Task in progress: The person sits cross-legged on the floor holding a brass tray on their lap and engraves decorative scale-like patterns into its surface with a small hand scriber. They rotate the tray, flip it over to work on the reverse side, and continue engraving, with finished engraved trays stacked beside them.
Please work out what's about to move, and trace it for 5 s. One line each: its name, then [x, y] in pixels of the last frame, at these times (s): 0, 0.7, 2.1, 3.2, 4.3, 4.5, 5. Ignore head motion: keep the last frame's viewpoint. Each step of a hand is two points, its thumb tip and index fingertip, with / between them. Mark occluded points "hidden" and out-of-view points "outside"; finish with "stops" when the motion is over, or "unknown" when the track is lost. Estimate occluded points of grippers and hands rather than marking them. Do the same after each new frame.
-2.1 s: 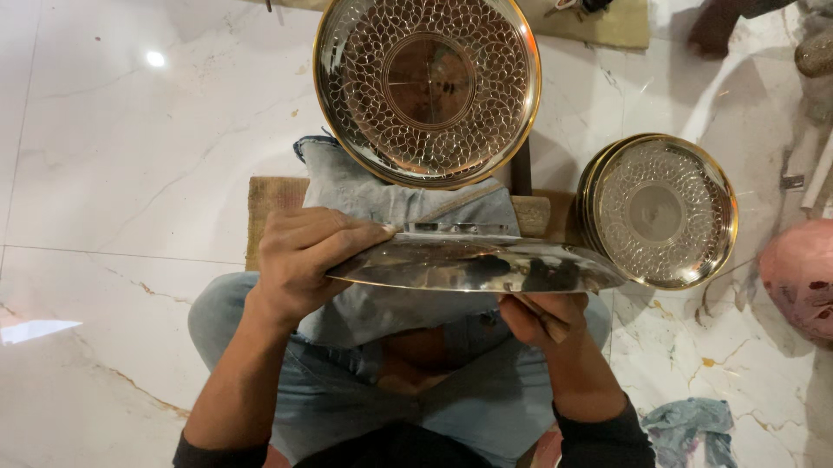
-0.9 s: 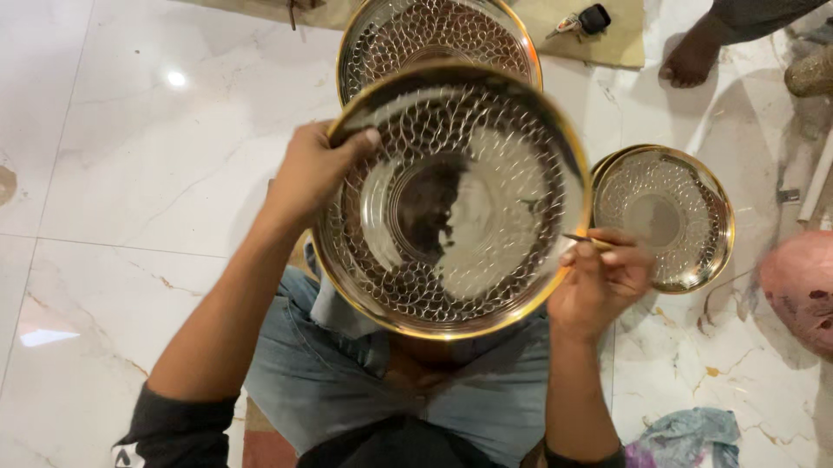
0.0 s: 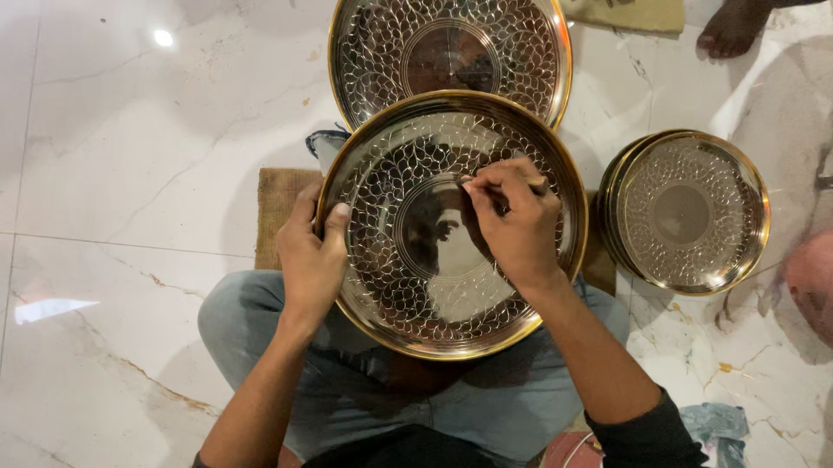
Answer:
small wood and brass hand scriber: [508, 183] [498, 184] [496, 223] [494, 241] [492, 267] [490, 273] [541, 290]
left hand: [341, 206]/[330, 181] [340, 200]/[324, 171] [341, 201]/[331, 167] [343, 201]/[332, 169] [343, 204]/[332, 173] [344, 200]/[334, 170] [325, 202]/[331, 213]
right hand: [468, 187]/[477, 182] [464, 185]/[484, 196] [463, 226]/[487, 238] [462, 240]/[485, 253] [459, 270]/[480, 280] [460, 277]/[481, 285] [508, 285]/[525, 301]

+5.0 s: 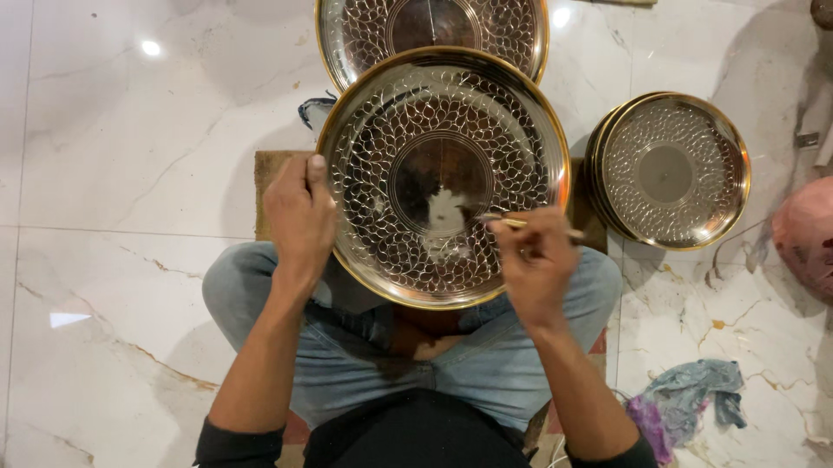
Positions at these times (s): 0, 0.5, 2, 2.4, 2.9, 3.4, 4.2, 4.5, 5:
engraved gold-rimmed metal tray: [442, 178] [439, 164] stops
small wood and brass hand scriber: [527, 225] [549, 240] [480, 186] [481, 190] [484, 199] [482, 211] [500, 206] [484, 167] [484, 168]
left hand: [318, 149]/[325, 164] [332, 206]/[292, 185] [330, 169]/[321, 147] stops
right hand: [496, 224]/[513, 235] [521, 237]/[543, 247] [452, 187]/[470, 195] [453, 190]/[472, 199] [455, 198]/[477, 212] [453, 212]/[477, 225] [466, 206]/[485, 215] [455, 169]/[473, 173] [454, 170]/[477, 182]

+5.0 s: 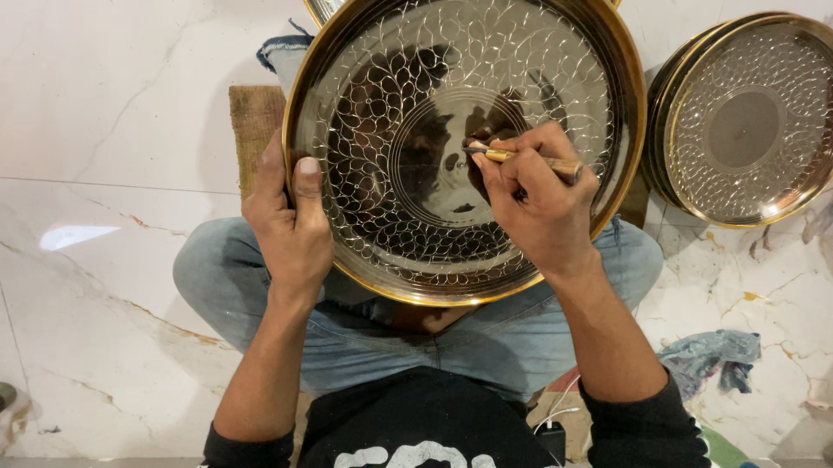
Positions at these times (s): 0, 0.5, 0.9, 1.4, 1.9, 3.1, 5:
engraved gold-rimmed metal tray: [462, 143] [462, 144] [463, 139] [464, 143] [464, 144] [470, 70] outside
small wood and brass hand scriber: [521, 159] [518, 174] [529, 110] [526, 113] [526, 127] [744, 322] hidden
left hand: [310, 157]/[297, 121] [310, 156]/[296, 119] [312, 158]/[296, 119] [312, 156]/[298, 118] [311, 155]/[297, 117] [291, 18]/[311, 4] [416, 303]/[415, 224]
right hand: [477, 157]/[509, 179] [478, 175]/[510, 194] [488, 110]/[514, 122] [480, 112]/[514, 134] [477, 128]/[515, 152] [720, 289]/[747, 294] unknown

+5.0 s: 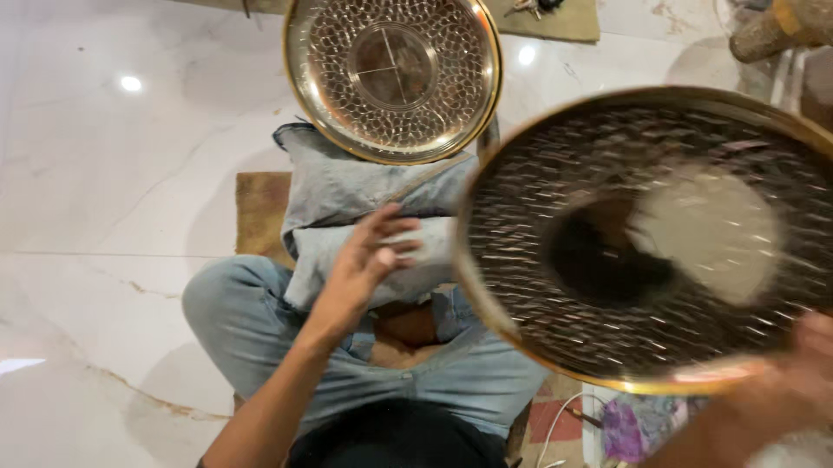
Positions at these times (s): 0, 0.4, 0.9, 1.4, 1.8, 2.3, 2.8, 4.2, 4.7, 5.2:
engraved gold-rimmed metal tray: hidden [406, 188] [434, 224] [433, 282] [426, 273] [444, 263] [444, 250] [446, 264] [446, 257] [450, 231]
small wood and brass hand scriber: hidden [538, 223] [538, 221] [538, 219] [599, 240] [605, 262] [524, 305] hidden hidden [524, 254]
left hand: [390, 247]/[386, 206] [283, 201]/[280, 192] [315, 207]/[309, 188] [342, 260]/[339, 242] [334, 249]/[325, 214] [368, 259]/[370, 223] [376, 245]/[373, 214] [369, 218]/[371, 194] [373, 214]/[377, 191] [362, 197]/[371, 171]

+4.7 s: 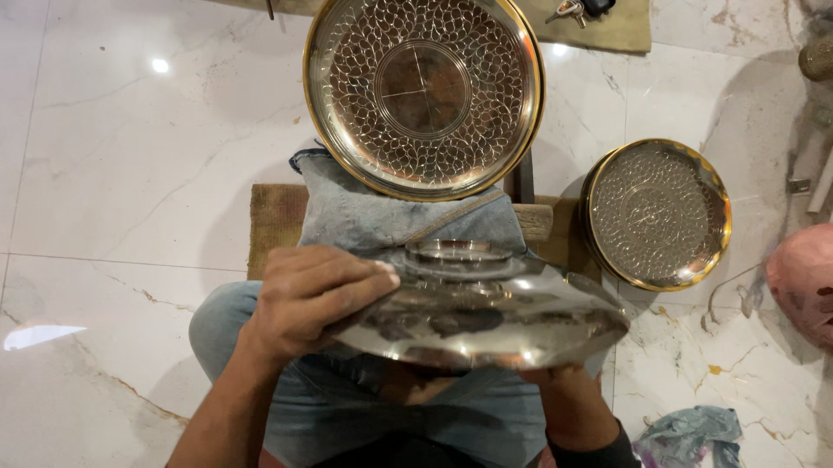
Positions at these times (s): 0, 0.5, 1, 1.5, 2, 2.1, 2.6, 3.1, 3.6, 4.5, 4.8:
engraved gold-rimmed metal tray: [469, 307] [474, 283] [475, 287] [469, 302] [476, 254] [471, 226] [430, 245] [431, 236] [432, 231] stops
small wood and brass hand scriber: hidden [562, 337] [565, 345] [563, 365] [621, 383] [636, 317] [564, 286] [490, 208] [479, 199] [476, 209] [475, 217]
left hand: [389, 304]/[395, 278] [378, 278]/[390, 254] [385, 280]/[392, 259] [382, 296]/[391, 270] [335, 242]/[336, 224] [319, 193]/[326, 179] [366, 160]/[354, 148] [331, 211]/[327, 191] stops
right hand: [514, 321]/[521, 310] [509, 299]/[519, 284] [508, 305]/[519, 289] [510, 318]/[522, 302] [582, 354]/[624, 392] [612, 327]/[645, 336] [540, 282]/[562, 284] [456, 210]/[467, 205] [445, 199]/[460, 196] [444, 213]/[470, 224] [445, 221]/[470, 234]

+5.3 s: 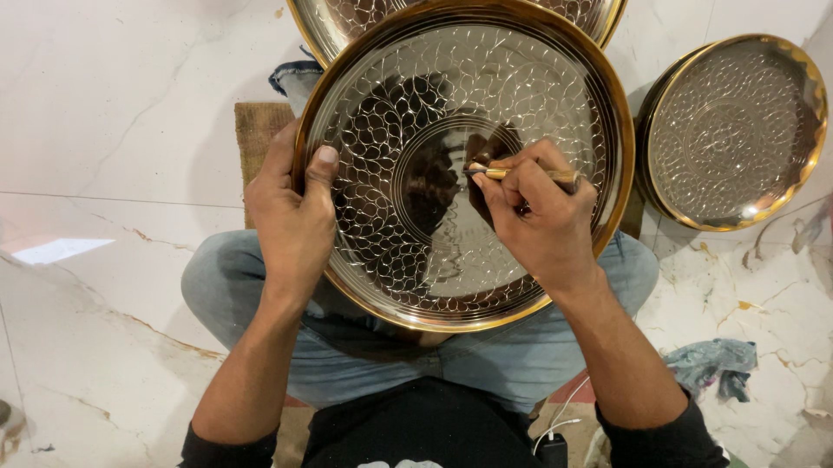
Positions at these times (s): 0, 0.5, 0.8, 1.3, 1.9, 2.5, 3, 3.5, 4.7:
engraved gold-rimmed metal tray: [463, 166] [462, 168] [464, 169] [462, 172] [462, 175] [460, 175] [462, 181] [468, 193] [469, 165]
small wood and brass hand scriber: [519, 174] [517, 191] [517, 201] [513, 208] [511, 224] [506, 244] [537, 242] [628, 272] [522, 209]
left hand: [331, 148]/[321, 116] [330, 149]/[318, 115] [329, 151]/[317, 116] [328, 150]/[318, 118] [327, 153]/[314, 118] [326, 153]/[314, 118] [303, 139]/[309, 137] [326, 270]/[291, 243] [341, 171]/[315, 130]
right hand: [478, 178]/[514, 198] [477, 194]/[513, 215] [475, 200]/[507, 214] [474, 206]/[505, 226] [469, 225]/[503, 245] [469, 244]/[497, 261] [501, 243]/[528, 256] [596, 255]/[620, 275] [484, 201]/[506, 216]

